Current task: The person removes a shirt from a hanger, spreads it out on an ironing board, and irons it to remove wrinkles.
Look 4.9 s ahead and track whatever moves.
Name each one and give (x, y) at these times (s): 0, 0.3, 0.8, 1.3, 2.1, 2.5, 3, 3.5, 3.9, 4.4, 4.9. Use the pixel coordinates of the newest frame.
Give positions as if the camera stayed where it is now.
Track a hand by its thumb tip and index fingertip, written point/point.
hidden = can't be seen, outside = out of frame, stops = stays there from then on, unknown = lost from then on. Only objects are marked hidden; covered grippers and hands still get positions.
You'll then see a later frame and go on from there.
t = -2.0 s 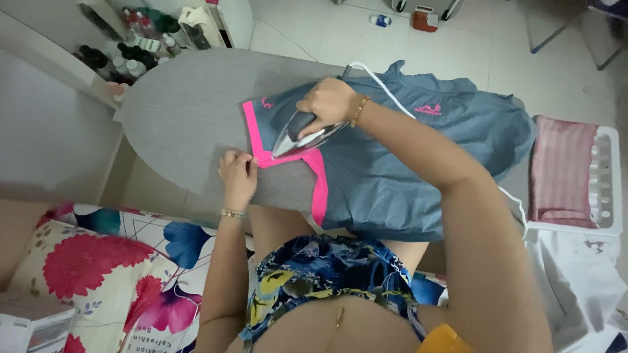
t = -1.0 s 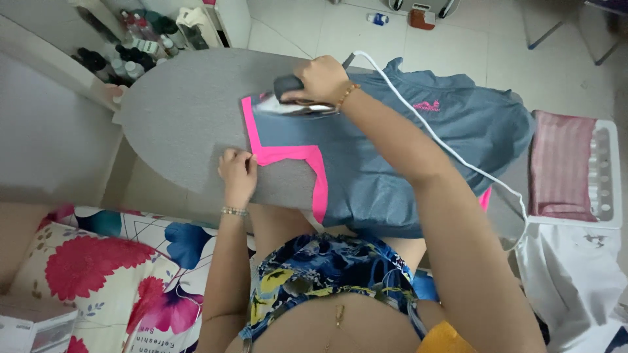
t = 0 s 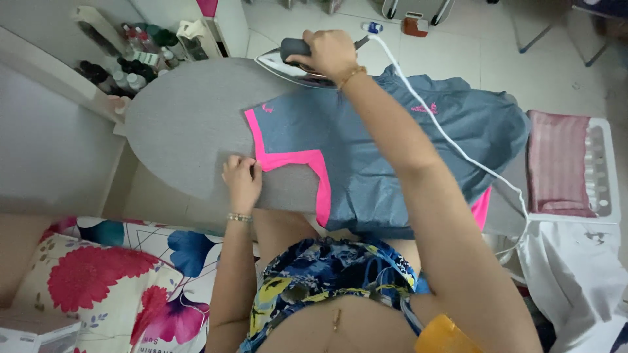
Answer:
gray and white electric iron: (302, 64) (315, 125) (321, 74) (352, 115) (556, 108) (573, 167) (574, 165) (566, 163) stops
gray-blue shirt with pink trim: (373, 162) (373, 162) (373, 162) (373, 162) (373, 162) (373, 162) (373, 162) (383, 144) (354, 128) (341, 143) (342, 138)
left hand: (258, 165)/(255, 163) (257, 164)/(255, 165) (254, 163)/(253, 162) (261, 123)/(248, 128) (255, 122)/(246, 122) (249, 122)/(241, 126) (291, 181)/(285, 170) (303, 120)/(306, 110) (245, 30)/(240, 19) (247, 81)/(228, 78) (262, 155)/(264, 150)
right hand: (287, 60)/(314, 46) (305, 127)/(323, 101) (307, 67)/(333, 58) (340, 108)/(369, 100) (557, 85)/(587, 103) (580, 143)/(598, 164) (560, 149)/(592, 147) (489, 143)/(483, 150) (476, 57)/(488, 49) (434, 103)/(449, 102) (433, 161)/(437, 162)

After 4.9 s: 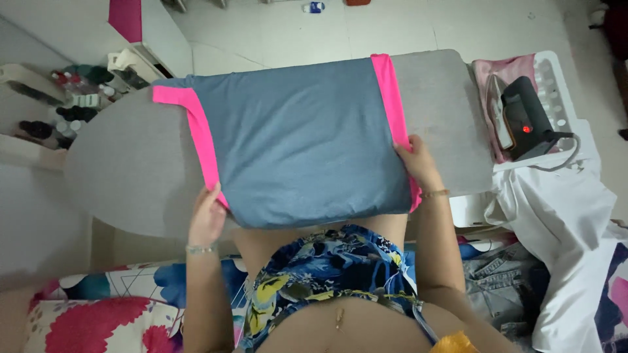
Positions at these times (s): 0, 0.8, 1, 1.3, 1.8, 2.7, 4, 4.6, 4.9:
gray-blue shirt with pink trim: (299, 142) (298, 166) (298, 162) (293, 151) (298, 145) (300, 147) (301, 155) stops
left hand: (220, 179)/(222, 173) (215, 254)/(214, 261) (206, 256)/(201, 252) (176, 174)/(168, 164) (182, 101)/(175, 111) (159, 95)/(143, 82) (198, 236)/(192, 242) (291, 134)/(282, 111) (218, 145)/(196, 128)
right hand: (396, 143)/(401, 143) (411, 234)/(414, 242) (409, 228)/(412, 227) (388, 109)/(398, 104) (410, 51)/(415, 55) (439, 57)/(447, 52) (421, 205)/(425, 210) (315, 124)/(317, 100) (380, 117)/(391, 96)

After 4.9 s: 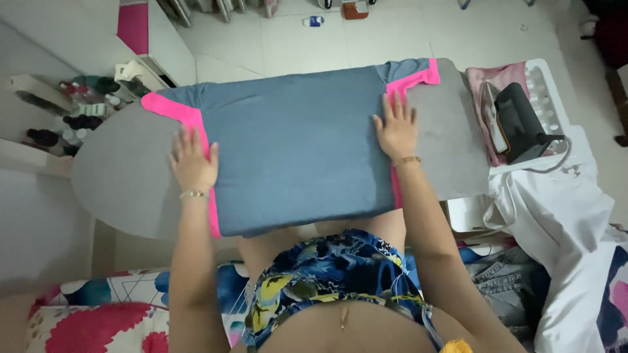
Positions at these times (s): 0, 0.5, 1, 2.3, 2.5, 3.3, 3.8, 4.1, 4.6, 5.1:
gray and white electric iron: (514, 122) (514, 122) (514, 117) (283, 100) (260, 116) (239, 139) (230, 133) (242, 190) (266, 99) (293, 187)
left hand: (216, 145)/(196, 129) (283, 195)/(265, 170) (202, 199)/(183, 194) (202, 204)/(200, 216) (203, 203)/(201, 215) (203, 205)/(200, 216) (202, 206)/(200, 216) (178, 207)/(182, 211) (170, 205)/(174, 206) (165, 203)/(168, 205)
right hand: (372, 117)/(383, 97) (334, 181)/(339, 154) (520, 119)/(550, 117) (273, 92)/(294, 83) (250, 110)/(265, 93) (226, 137)/(236, 116) (220, 131)/(236, 116) (237, 195)/(244, 173) (259, 96)/(281, 83) (295, 193)/(303, 173)

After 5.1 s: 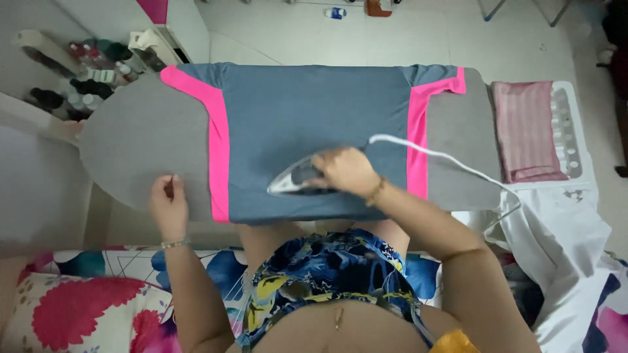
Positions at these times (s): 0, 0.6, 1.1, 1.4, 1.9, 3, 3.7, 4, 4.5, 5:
gray and white electric iron: (309, 176) (359, 87) (365, 182) (377, 193) (414, 183) (435, 132) (447, 198) (408, 140) (408, 141) (398, 176)
left hand: (176, 178)/(178, 180) (270, 154)/(261, 131) (283, 157)/(275, 132) (296, 167)/(289, 141) (310, 169)/(302, 143) (308, 166)/(299, 142) stops
right hand: (308, 183)/(319, 163) (356, 82)/(376, 72) (369, 187)/(383, 173) (382, 194)/(404, 187) (418, 176)/(438, 188) (441, 117)/(457, 129) (450, 185)/(471, 200) (413, 128)/(433, 134) (413, 128)/(432, 135) (403, 170)/(424, 170)

